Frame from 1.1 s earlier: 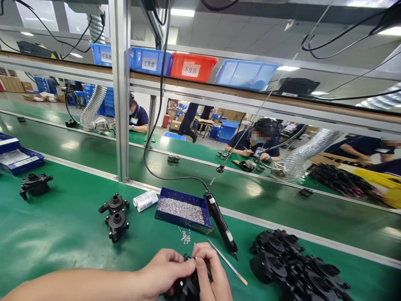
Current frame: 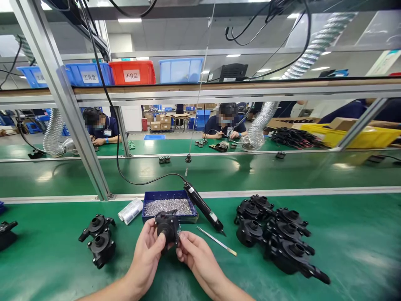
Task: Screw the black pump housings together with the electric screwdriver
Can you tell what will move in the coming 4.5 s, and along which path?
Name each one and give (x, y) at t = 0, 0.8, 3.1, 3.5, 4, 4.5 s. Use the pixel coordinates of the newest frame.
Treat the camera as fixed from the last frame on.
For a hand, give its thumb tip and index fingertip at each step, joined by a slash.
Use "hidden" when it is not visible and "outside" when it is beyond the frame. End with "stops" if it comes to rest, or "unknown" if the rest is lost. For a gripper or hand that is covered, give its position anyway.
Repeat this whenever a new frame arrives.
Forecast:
black pump housing: (167, 229) (174, 259) (174, 269) (181, 274) stops
black electric screwdriver: (203, 207) (201, 204) (184, 234) (189, 218) (185, 224) (179, 224)
left hand: (164, 231)/(163, 222) (179, 246)/(175, 246) (181, 251)/(176, 253) (186, 262)/(176, 262) (185, 266)/(177, 260) (186, 267)/(177, 262)
right hand: (180, 232)/(178, 242) (190, 199)/(194, 193) (162, 233)/(176, 223) (174, 207)/(180, 200) (164, 220)/(172, 213) (180, 221)/(167, 207)

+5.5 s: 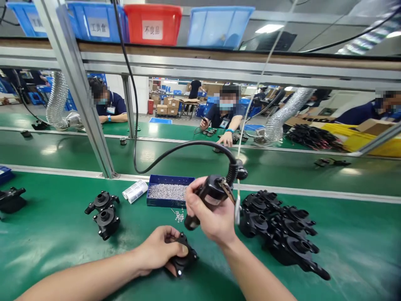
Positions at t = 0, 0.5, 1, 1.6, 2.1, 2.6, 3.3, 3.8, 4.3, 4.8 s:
black pump housing: (182, 255) (166, 234) (160, 223) (163, 226) (162, 226) (164, 227) (163, 236) (159, 230) (156, 227) (167, 230)
black electric screwdriver: (206, 201) (200, 185) (204, 186) stops
thin metal file with pale handle: hidden hidden (210, 221) (192, 224) (188, 225) (189, 225) (197, 234) (206, 238) (194, 230) (193, 228)
left hand: (186, 252)/(182, 243) (161, 210)/(174, 222) (158, 208)/(168, 210) (159, 205)/(173, 211) (158, 206)/(172, 209) (161, 207)/(173, 211) (164, 211)/(178, 222) (158, 207)/(172, 215) (154, 206)/(166, 213) (165, 208)/(173, 219)
right hand: (184, 193)/(189, 190) (198, 192)/(203, 180) (225, 231)/(214, 222) (196, 227)/(197, 237) (190, 229)/(192, 239) (192, 228)/(190, 237) (194, 233)/(204, 249) (203, 238)/(208, 247) (196, 230)/(200, 243) (191, 229)/(197, 245)

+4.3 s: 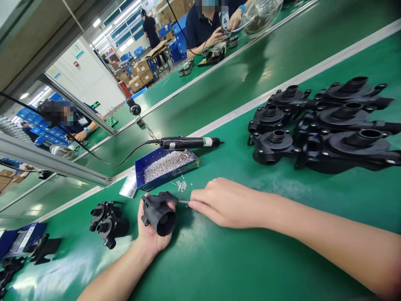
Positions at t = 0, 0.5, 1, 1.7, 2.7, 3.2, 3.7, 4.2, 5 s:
black pump housing: (159, 213) (164, 213) (159, 208) (183, 264) (182, 268) (181, 260) (184, 252) (194, 257) (196, 255)
thin metal file with pale handle: (187, 202) (184, 201) (188, 201) (225, 189) hidden hidden (216, 188) (213, 193) hidden
long silver screw: hidden hidden hidden hidden (189, 213) (195, 208) hidden hidden hidden
left hand: (150, 193)/(162, 196) (153, 193)/(168, 199) (148, 190)/(162, 196) (178, 235)/(189, 236) (193, 259)/(186, 240) (191, 259)/(186, 240) (197, 260)/(181, 234) (210, 283)/(198, 236) outside/(192, 243)
right hand: (192, 199)/(204, 209) (187, 201)/(200, 214) (193, 205)/(204, 213) (194, 236)/(198, 240) (189, 208)/(193, 212) (190, 204)/(196, 208) (220, 182)/(224, 191) (225, 192)/(224, 197) (181, 185)/(181, 183)

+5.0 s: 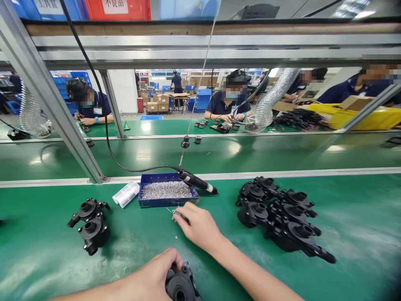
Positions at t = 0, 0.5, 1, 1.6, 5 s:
black pump housing: (181, 288) (175, 270) (174, 265) (174, 266) hidden
long silver screw: (175, 213) (180, 216) (178, 243) (177, 247) hidden
left hand: outside/(178, 274) outside/(175, 256) (185, 300)/(178, 252) outside/(174, 253) unknown
right hand: (179, 213)/(177, 211) (183, 218)/(180, 223) (185, 242)/(170, 229) (188, 218)/(186, 219) (181, 234)/(180, 236)

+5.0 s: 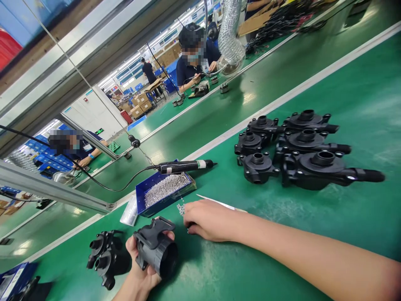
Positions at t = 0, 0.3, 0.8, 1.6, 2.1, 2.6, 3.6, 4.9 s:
black pump housing: hidden (158, 244) (162, 246) (168, 253) (168, 256) (176, 253) (176, 264) hidden
black electric screwdriver: (185, 166) (185, 166) (185, 166) (185, 166) (185, 166) (185, 166) (185, 166) (139, 231)
right hand: (192, 230)/(191, 232) (182, 222)/(182, 228) (168, 229)/(173, 230) (177, 230)/(175, 235) (175, 235)/(178, 240) (195, 223)/(196, 226) (150, 145)/(162, 146) (91, 258)/(99, 243)

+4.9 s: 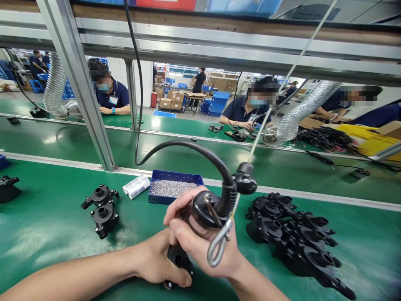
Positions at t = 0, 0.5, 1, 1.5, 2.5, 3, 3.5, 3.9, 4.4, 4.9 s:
black pump housing: hidden (178, 261) (179, 261) (181, 268) hidden hidden hidden (173, 247) (175, 257) (172, 265)
black electric screwdriver: (199, 219) (205, 216) (203, 216) (204, 220) (202, 235) (196, 246) (233, 212) (202, 200) (195, 210) (238, 193)
right hand: (171, 217)/(182, 209) (175, 215)/(185, 206) (173, 225)/(178, 205) (184, 230)/(204, 223) (164, 249)/(173, 231) (158, 253)/(169, 239) (198, 201)/(209, 197) (177, 197)/(185, 188) (168, 211)/(180, 203) (210, 185)/(219, 186)

